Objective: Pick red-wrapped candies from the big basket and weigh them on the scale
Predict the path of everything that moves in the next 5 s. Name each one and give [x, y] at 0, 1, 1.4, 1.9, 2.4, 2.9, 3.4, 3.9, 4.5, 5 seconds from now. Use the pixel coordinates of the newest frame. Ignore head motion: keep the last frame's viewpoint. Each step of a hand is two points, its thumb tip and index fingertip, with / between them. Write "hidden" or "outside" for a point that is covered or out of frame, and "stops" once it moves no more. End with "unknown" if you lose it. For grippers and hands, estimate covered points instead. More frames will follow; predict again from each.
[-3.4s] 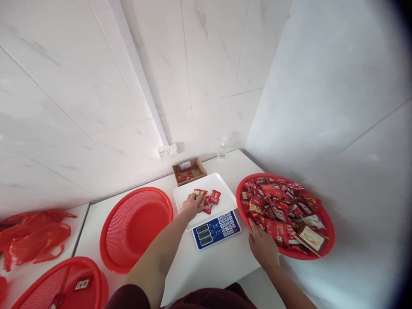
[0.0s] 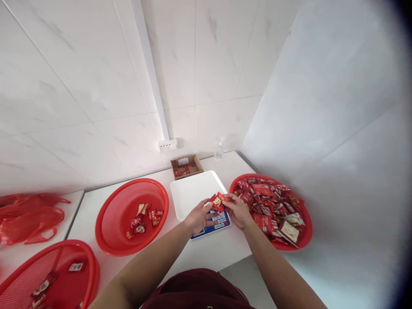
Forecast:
pair of small red candy packets: [218, 202] [191, 199] [191, 199] [191, 199] [191, 199] [189, 202] stops
dark red and white candy packet: [210, 206] [165, 231] [169, 235] [167, 238] [167, 241] [156, 249] [156, 251] [176, 247] [213, 243] [214, 235]
large flat red snack packet: [263, 223] [260, 220] [259, 219] [264, 216] [217, 195] [204, 193] stops
left hand: [213, 202]/[212, 200] [170, 222]/[169, 218] [172, 226]/[172, 221] [170, 229]/[169, 224] [172, 234]/[170, 227] [160, 238]/[158, 233] [160, 242]/[160, 232] [182, 240]/[182, 236] [226, 235]/[221, 233] [226, 226]/[221, 225]
right hand: [223, 201]/[225, 198] [241, 207]/[239, 198] [260, 226]/[263, 210] [275, 219]/[270, 209] [224, 197]/[222, 191] [193, 206]/[192, 206] [197, 200]/[196, 191] [253, 219]/[252, 213] [244, 200]/[241, 191] [242, 202]/[239, 195]

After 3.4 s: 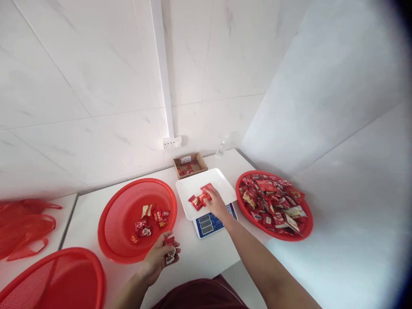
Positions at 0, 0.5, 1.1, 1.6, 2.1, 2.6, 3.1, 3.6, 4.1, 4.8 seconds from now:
dark red and white candy packet: [170, 253] [189, 247] [223, 241] [223, 234] [223, 232] [215, 235] [200, 236] [189, 238] [190, 203] [188, 191]
small red and tan candy: hidden hidden hidden hidden hidden [286, 185] [273, 177] [219, 178] stops
dark red snack packet: hidden hidden hidden hidden hidden hidden hidden [220, 200] [258, 219] [259, 228]
left hand: [176, 244]/[172, 234] [200, 241]/[197, 236] [245, 232]/[237, 230] [243, 223]/[236, 222] [241, 221]/[235, 220] [232, 229]/[225, 224] [213, 231]/[208, 226] [197, 234]/[193, 228] [198, 199]/[193, 197] [213, 195]/[208, 183]
right hand: [205, 198]/[204, 189] [261, 214]/[258, 208] [251, 196]/[247, 187] [249, 198]/[244, 191] [249, 193]/[246, 187] [249, 191]/[246, 191] [244, 184]/[240, 184] [216, 188]/[212, 185] [261, 210]/[257, 208] [262, 216]/[257, 215]

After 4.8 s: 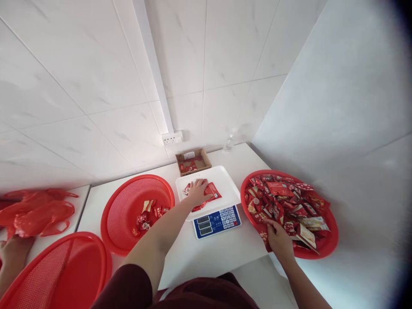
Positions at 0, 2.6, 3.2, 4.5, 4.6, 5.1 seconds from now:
red plastic mesh basket: [138, 214] [111, 287] [61, 298] stops
red plastic mesh basket: [58, 276] [97, 205] [117, 198] [144, 208] stops
dark red and white candy packet: [189, 189] [189, 189] [189, 189] [169, 194] [167, 193] [160, 190]
left hand: [214, 196]/[209, 183] [102, 235]/[118, 218] [141, 213]/[141, 206] [171, 197]/[170, 185] [170, 199]/[169, 187] [218, 202]/[212, 187]
right hand: [268, 225]/[263, 222] [244, 212]/[246, 204] stops

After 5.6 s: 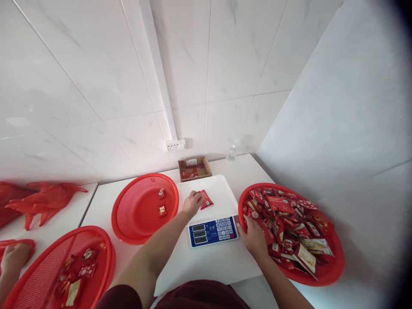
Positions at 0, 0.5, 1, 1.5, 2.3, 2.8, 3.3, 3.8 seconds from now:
large flat red snack packet: [205, 199] [205, 199] [192, 198] [147, 205] stops
small red and tan candy: [199, 198] [165, 201] stops
bunch of red candy packets: hidden hidden hidden hidden [312, 213] [204, 205] [200, 198] [200, 198]
left hand: [202, 198]/[202, 198] [186, 206]/[191, 194] [189, 202]/[195, 198] [159, 228]/[164, 215] [203, 230]/[204, 220] [183, 241]/[186, 232] [184, 233]/[188, 224] [196, 234]/[200, 227]
right hand: [240, 223]/[243, 216] [240, 223]/[242, 215] [239, 223]/[241, 215] [277, 212]/[278, 201] [300, 204]/[297, 203] [209, 199]/[211, 196] [221, 209]/[223, 197] [294, 247]/[291, 238]

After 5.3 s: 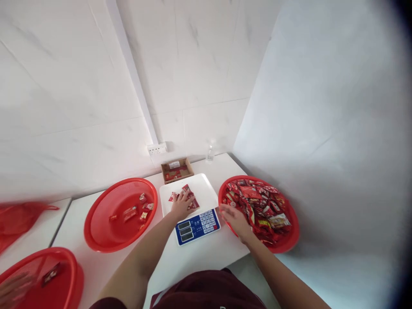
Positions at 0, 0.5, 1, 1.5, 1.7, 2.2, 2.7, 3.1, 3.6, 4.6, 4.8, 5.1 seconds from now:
red plastic mesh basket: [37, 282] [37, 282] [37, 282] [37, 282] [37, 282] [37, 282] [37, 282] [37, 282] [37, 282] [10, 267] [59, 224] [89, 215]
red plastic mesh basket: [121, 215] [121, 215] [121, 215] [121, 215] [121, 215] [121, 215] [121, 215] [121, 215] [122, 211] [116, 265] outside outside
small bright red candy packet: hidden hidden hidden [245, 216] [237, 209] [208, 233] [214, 235] [226, 235] hidden hidden hidden hidden
left hand: [195, 208]/[194, 197] [200, 215]/[197, 200] [193, 220]/[190, 207] [202, 231]/[201, 220] [212, 230]/[214, 225] [193, 211]/[193, 213] [182, 190]/[179, 183] [186, 200]/[183, 189] [134, 223]/[125, 216] [75, 266]/[72, 242] [60, 279]/[80, 247] [57, 270]/[78, 249]
right hand: [220, 210]/[218, 204] [259, 226]/[257, 219] [244, 227]/[248, 229] [247, 218]/[248, 222] [240, 213]/[242, 217] [201, 221]/[202, 224] [209, 223]/[209, 225] [223, 226]/[222, 226] [239, 219]/[239, 217] [238, 220]/[237, 220] stops

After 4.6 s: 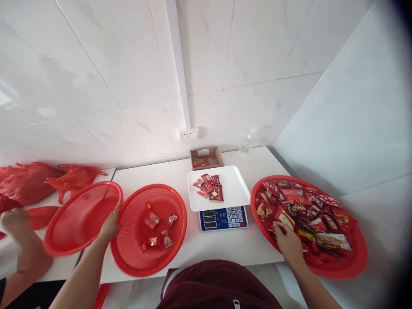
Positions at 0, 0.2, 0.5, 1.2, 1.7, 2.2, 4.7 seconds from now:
red plastic mesh basket: [84, 218] [115, 192] [157, 193] stops
red plastic mesh basket: [149, 230] [127, 261] [88, 266] [78, 255] stops
left hand: [120, 221]/[118, 202] [111, 227]/[123, 208] [109, 221]/[122, 209] [197, 191]/[190, 179] [202, 192]/[207, 183] [196, 185]/[188, 174] [183, 209]/[182, 201]
right hand: [274, 224]/[272, 223] [274, 224]/[272, 224] [274, 224]/[272, 224] [274, 224]/[272, 224] [273, 224]/[271, 224] [273, 223]/[271, 223] [311, 218]/[324, 212]

